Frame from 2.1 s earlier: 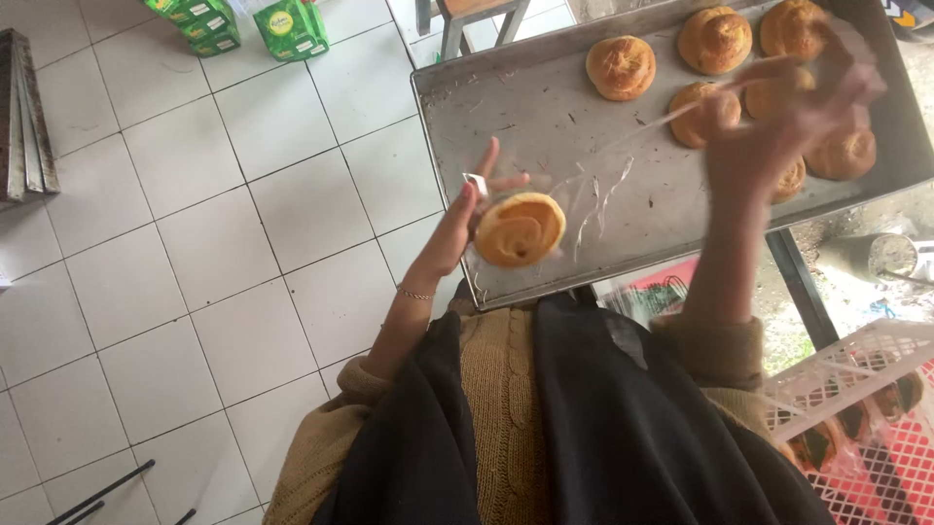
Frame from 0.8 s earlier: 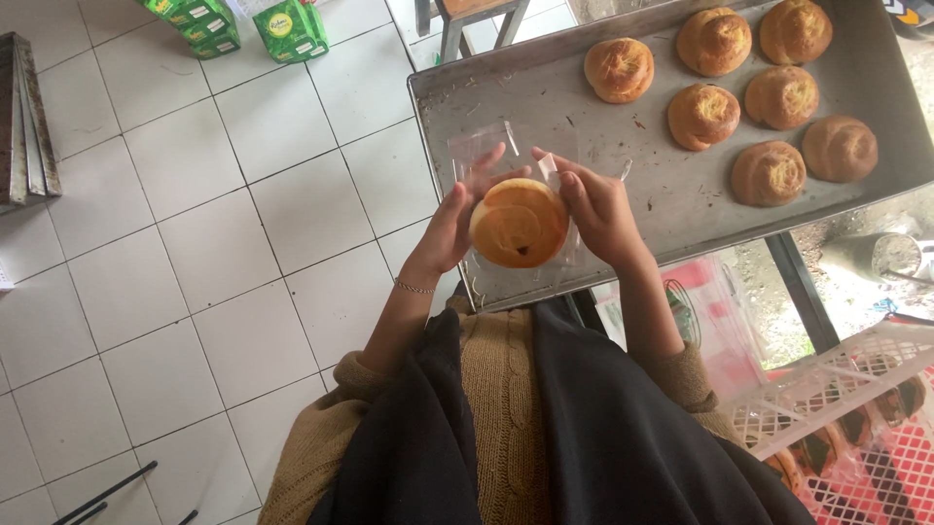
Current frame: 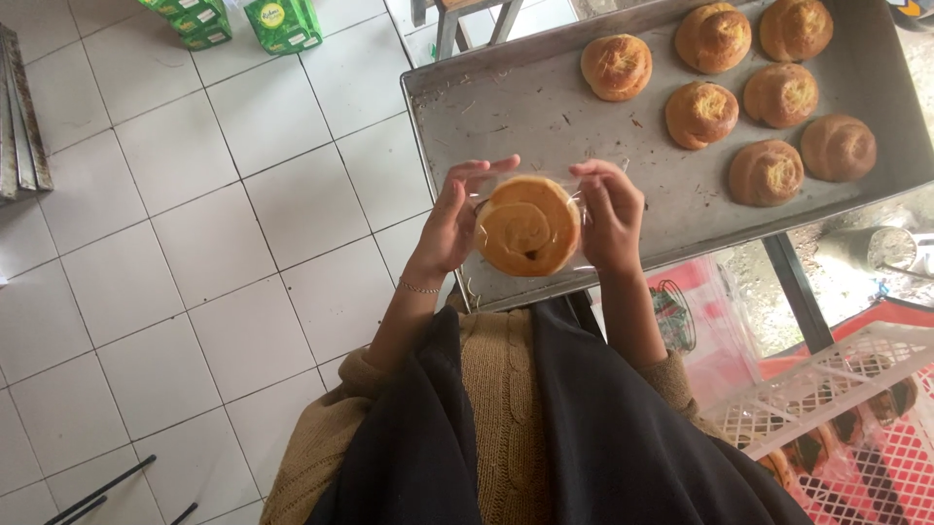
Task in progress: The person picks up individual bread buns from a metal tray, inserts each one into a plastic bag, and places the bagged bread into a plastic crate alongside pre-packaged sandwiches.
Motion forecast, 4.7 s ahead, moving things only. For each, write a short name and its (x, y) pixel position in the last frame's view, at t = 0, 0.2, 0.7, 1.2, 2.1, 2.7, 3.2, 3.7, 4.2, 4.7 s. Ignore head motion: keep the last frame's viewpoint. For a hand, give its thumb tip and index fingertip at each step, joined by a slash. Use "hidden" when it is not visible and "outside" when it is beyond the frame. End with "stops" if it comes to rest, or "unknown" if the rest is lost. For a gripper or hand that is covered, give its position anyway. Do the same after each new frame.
bread bun in clear plastic bag: (527, 226) (538, 230) (540, 241) (533, 231) (495, 198) (563, 205) (636, 319) (739, 521) outside outside
left hand: (453, 179)/(488, 164) (456, 185)/(484, 194) (481, 209)/(482, 223) (502, 214)/(521, 176) (446, 173)/(479, 144) (528, 248)/(556, 188) (594, 287)/(609, 237) (674, 442)/(688, 423) outside outside
right hand: (592, 177)/(578, 170) (605, 181)/(602, 183) (614, 195)/(612, 198) (594, 196)/(609, 188) (572, 219)/(601, 157) (562, 229)/(584, 186) (653, 338)/(656, 305) outside/(749, 486) outside outside

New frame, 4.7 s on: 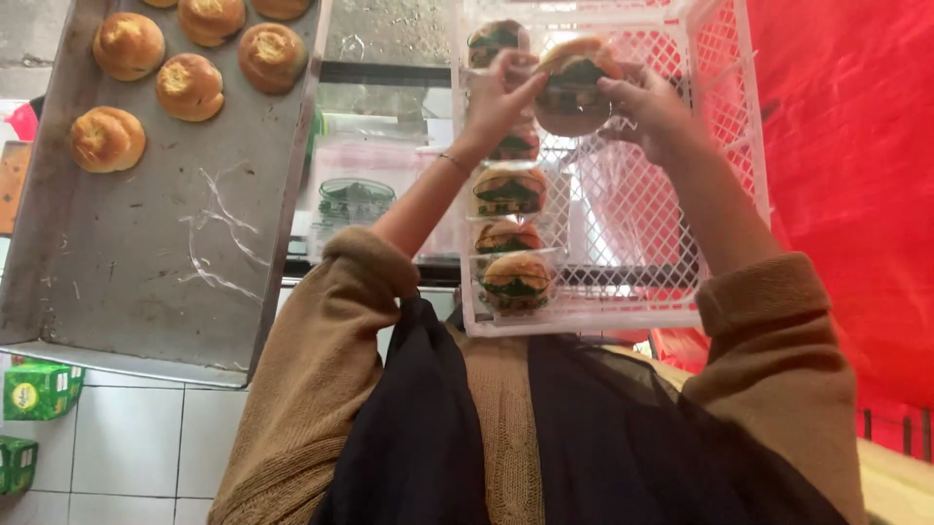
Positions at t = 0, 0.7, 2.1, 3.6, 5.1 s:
bread bun in clear plastic bag: (574, 88) outside outside outside outside
left hand: (544, 78)/(537, 63) (548, 7)/outside outside (397, 111)/(395, 99) (371, 188)/(362, 155)
right hand: (605, 82)/(608, 71) (597, 21)/outside (584, 15)/outside (502, 18)/outside (372, 139)/(353, 123)

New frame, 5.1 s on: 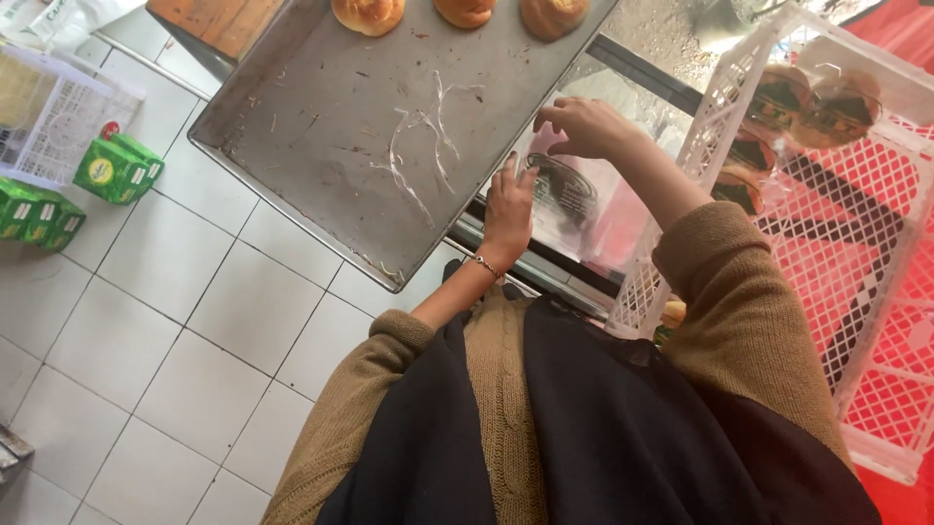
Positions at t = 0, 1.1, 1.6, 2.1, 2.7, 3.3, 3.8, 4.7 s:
clear plastic bag with green logo: (562, 190) (568, 176) (519, 133) (435, 115) (407, 105) (347, 63) (334, 73) (339, 112)
left hand: (519, 199)/(532, 166) (537, 178)/(540, 161) (470, 145)/(488, 127) (379, 146)/(352, 116) (395, 107)/(363, 78) (337, 101)/(338, 83) (340, 100)/(336, 96) (283, 121)/(287, 92)
right hand: (549, 154)/(540, 127) (569, 125)/(556, 107) (557, 78)/(548, 42) (470, 70)/(469, 76) (398, 89)/(390, 89) (368, 72)/(345, 68) (368, 113)/(346, 101) (353, 158)/(324, 114)

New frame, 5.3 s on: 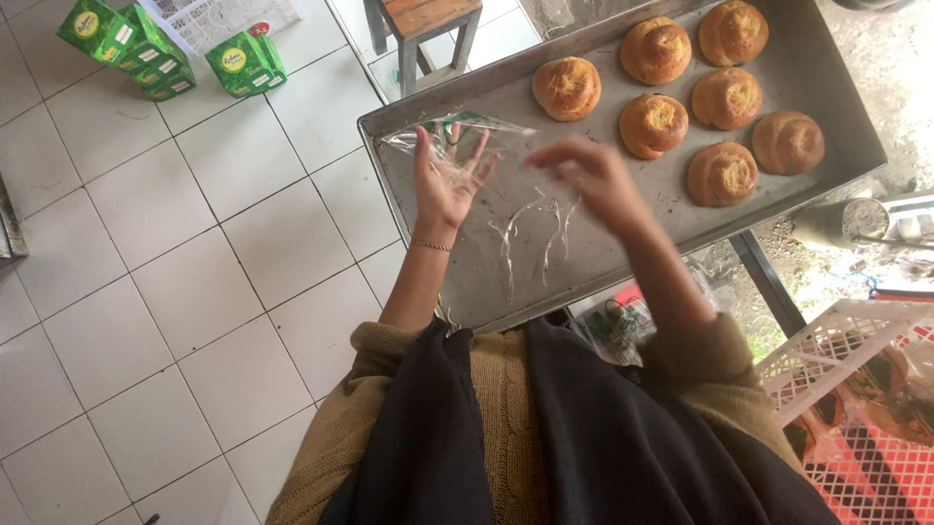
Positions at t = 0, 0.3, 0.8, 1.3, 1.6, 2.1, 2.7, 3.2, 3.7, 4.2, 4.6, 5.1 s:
round golden bread bun: (566, 89) (566, 89) (556, 83) (546, 90) (544, 152) (508, 167) (484, 159) (478, 156) (476, 155) (508, 182) (534, 225) (506, 224)
clear plastic bag with green logo: (460, 141) (454, 142) (444, 142) (437, 141) (426, 135) (432, 125) (470, 138) (469, 135) (474, 139) (513, 170) (534, 201) (519, 193)
left hand: (421, 132)/(435, 117) (406, 131)/(432, 115) (391, 133)/(416, 119) (384, 132)/(410, 119) (373, 129)/(395, 106) (396, 134)/(390, 93) (446, 153)/(418, 97) (442, 133)/(459, 116) (460, 149)/(478, 132) (472, 158)/(523, 158) (472, 166)/(482, 141) (476, 171)/(503, 142)
right hand: (551, 167)/(529, 163) (578, 94)/(575, 80) (586, 71)/(586, 77) (567, 67)/(572, 78) (577, 125)/(563, 131) (548, 156)/(509, 156) (525, 169)/(510, 152) (510, 166)/(497, 150) (513, 181)/(507, 151) (549, 183)/(554, 167) (574, 159)/(586, 161) (570, 174)/(605, 136)

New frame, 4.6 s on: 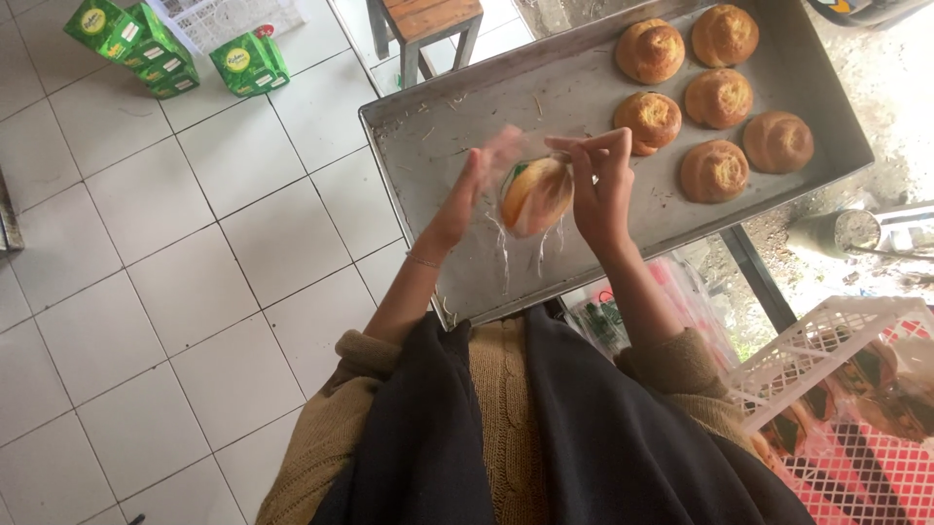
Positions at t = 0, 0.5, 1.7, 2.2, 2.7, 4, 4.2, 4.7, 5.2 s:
round golden bread bun: (536, 197) (509, 198) (495, 203) (487, 188) (501, 196) (512, 211) (511, 207) (501, 193) (498, 195)
clear plastic bag with green logo: (536, 187) (520, 179) (499, 191) (493, 173) (500, 182) (515, 206) (516, 203) (508, 190) (504, 190)
left hand: (474, 153)/(485, 131) (479, 155)/(506, 129) (459, 155)/(482, 121) (447, 142)/(459, 111) (458, 150)/(481, 128) (436, 169)/(464, 194) (467, 178)/(469, 188) (459, 175)/(482, 147) (448, 167)/(481, 143)
right hand: (576, 146)/(587, 148) (572, 160)/(607, 120) (665, 72)/(657, 58) (572, 149)/(564, 138) (532, 152)/(519, 147) (583, 164)/(592, 170) (584, 165)/(594, 170) (589, 181)/(582, 158) (577, 147)/(563, 138)

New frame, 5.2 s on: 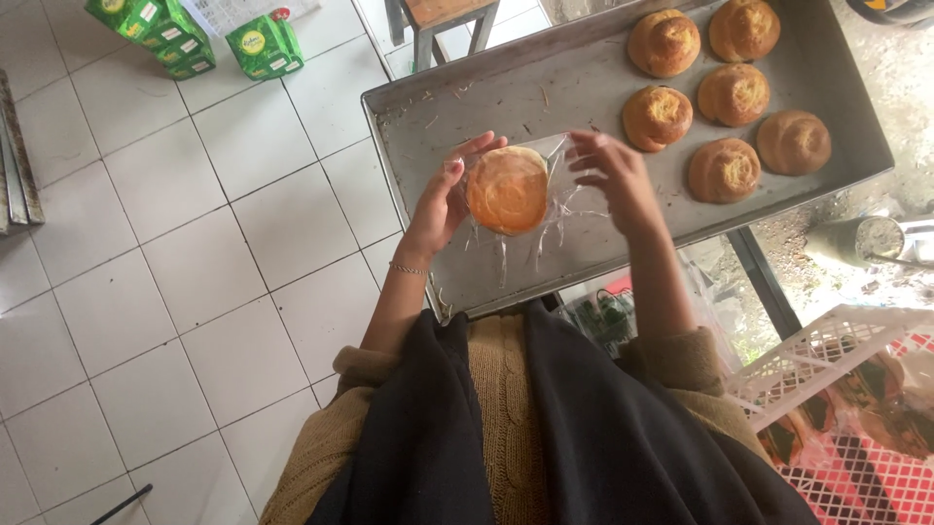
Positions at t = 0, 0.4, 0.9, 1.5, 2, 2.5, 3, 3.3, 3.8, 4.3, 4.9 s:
bread bun in clear plastic bag: (908, 417) (908, 417) (908, 417) (908, 417) (908, 417) (908, 417) (908, 417) (908, 417) outside outside outside
round golden bread bun: (506, 190) (509, 191) (509, 184) (623, 236) (766, 424) outside outside outside outside outside outside
clear plastic bag with green logo: (512, 185) (513, 187) (515, 173) (620, 237) (770, 423) outside outside outside outside outside outside
left hand: (457, 160)/(491, 137) (449, 165)/(483, 137) (462, 160)/(488, 134) (563, 235)/(595, 187) (735, 384)/(742, 372) outside outside outside outside outside outside
right hand: (589, 143)/(575, 134) (563, 149)/(554, 153) (563, 165)/(580, 133) (587, 257)/(646, 226) (784, 479)/(813, 442) outside outside outside outside outside outside

